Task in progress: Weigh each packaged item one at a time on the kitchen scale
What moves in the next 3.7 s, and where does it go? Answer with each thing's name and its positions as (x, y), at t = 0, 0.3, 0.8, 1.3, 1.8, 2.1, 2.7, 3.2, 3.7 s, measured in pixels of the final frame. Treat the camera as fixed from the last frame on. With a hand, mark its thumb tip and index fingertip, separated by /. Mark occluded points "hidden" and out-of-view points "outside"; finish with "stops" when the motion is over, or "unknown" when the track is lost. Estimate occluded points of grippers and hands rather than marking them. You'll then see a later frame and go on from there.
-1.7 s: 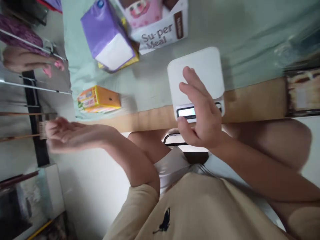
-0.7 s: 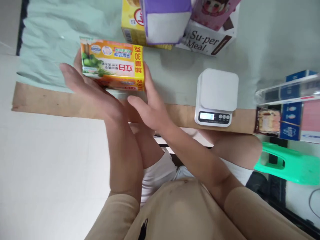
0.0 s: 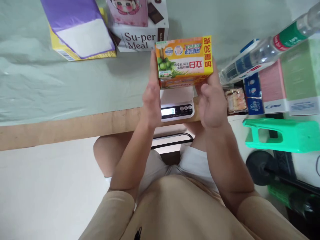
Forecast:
orange laundry soap pack: (184, 61) (181, 65) (179, 66) (179, 66) (179, 66) (179, 66) (179, 66) (185, 57) (231, 60)
right hand: (205, 83)/(194, 51) (197, 84)/(189, 62) (223, 71)/(212, 80) (221, 70)/(210, 83) (220, 76)/(211, 88) (218, 76)/(209, 87) (208, 73)/(203, 74) (186, 91)/(198, 61) (196, 104)/(227, 80)

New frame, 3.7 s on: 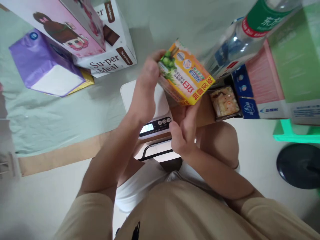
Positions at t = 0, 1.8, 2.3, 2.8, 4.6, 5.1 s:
orange laundry soap pack: (186, 73) (172, 79) stops
purple tissue pack: (45, 65) (45, 65) (43, 64) (3, 87) (122, 104) (121, 102)
left hand: (151, 59)/(175, 57) (3, 109)/(12, 93) (2, 95)/(24, 68) outside (174, 179)/(211, 147) (94, 125)/(107, 102)
right hand: (167, 124)/(197, 91) (123, 126)/(107, 106) (74, 86)/(55, 59) (70, 119)/(43, 76) (173, 193)/(161, 159) (167, 133)/(171, 104)

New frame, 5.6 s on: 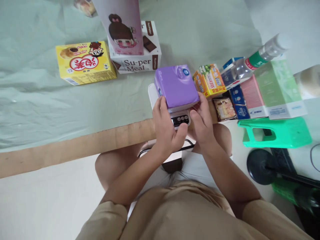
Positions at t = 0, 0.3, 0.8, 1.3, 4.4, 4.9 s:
purple tissue pack: (177, 88) (222, 74) (225, 74) (222, 69) (226, 74) (226, 74)
yellow puff snack box: (86, 63) (86, 63) (86, 63) (86, 63) (174, 98) (175, 97)
left hand: (184, 127)/(166, 96) (220, 141)/(213, 88) (234, 126)/(226, 90) (225, 117)/(221, 85) (146, 99)/(159, 110) (130, 89)/(143, 104)
right hand: (190, 112)/(194, 93) (230, 112)/(241, 85) (226, 114)/(253, 90) (219, 116)/(236, 97) (188, 119)/(198, 97) (209, 136)/(208, 130)

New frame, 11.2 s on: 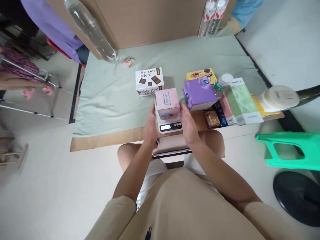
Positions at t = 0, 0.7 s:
left hand: (152, 113)/(155, 107) (145, 148)/(147, 151)
right hand: (184, 113)/(179, 104) (212, 145)/(205, 148)

